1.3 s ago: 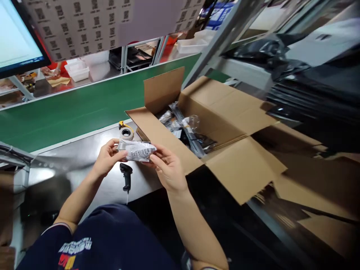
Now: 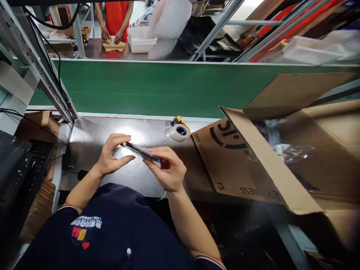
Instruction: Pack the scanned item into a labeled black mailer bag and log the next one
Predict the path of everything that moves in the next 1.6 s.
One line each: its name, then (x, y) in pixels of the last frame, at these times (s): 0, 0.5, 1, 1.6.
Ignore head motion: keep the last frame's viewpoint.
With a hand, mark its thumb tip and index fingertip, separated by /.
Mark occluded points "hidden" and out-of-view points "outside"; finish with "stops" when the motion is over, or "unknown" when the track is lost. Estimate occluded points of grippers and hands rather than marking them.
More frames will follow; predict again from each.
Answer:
small plastic-bagged item with white barcode label: (141, 151) (130, 154) (130, 151) (137, 149)
left hand: (134, 155)/(127, 141) (122, 147)/(122, 147) (135, 146)/(127, 149) (126, 140)/(121, 143)

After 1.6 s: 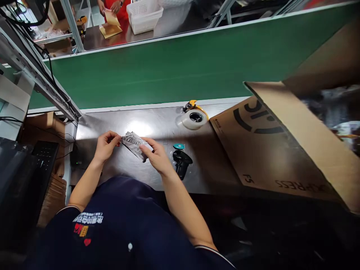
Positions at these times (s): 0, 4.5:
small plastic-bagged item with white barcode label: (136, 145) (98, 182)
black keyboard: (39, 169) (102, 137)
left hand: (123, 136)/(119, 139) (87, 184)/(85, 191)
right hand: (137, 144)/(135, 139) (128, 128)/(124, 130)

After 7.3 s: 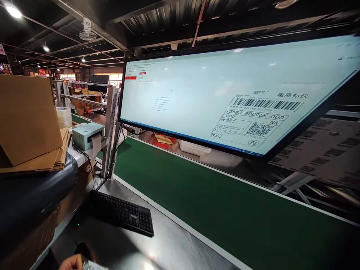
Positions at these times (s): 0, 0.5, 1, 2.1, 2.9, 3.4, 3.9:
small plastic-bagged item with white barcode label: hidden hidden outside (84, 257) (99, 248) (108, 244) (106, 251)

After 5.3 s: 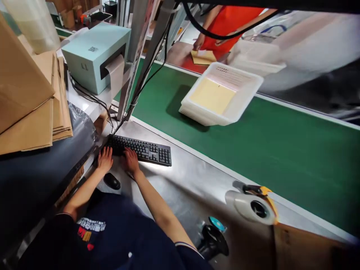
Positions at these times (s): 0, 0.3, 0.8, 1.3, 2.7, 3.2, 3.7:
left hand: (112, 160)/(111, 148) (113, 160)/(111, 148) (114, 155)/(113, 143) (117, 151)/(113, 145) (114, 151)/(114, 141) (113, 159)/(116, 151) (108, 170)/(112, 162)
right hand: (123, 157)/(122, 153) (122, 156)/(121, 153) (129, 156)/(128, 149) (143, 162)/(144, 155) (152, 146)/(155, 140) unknown

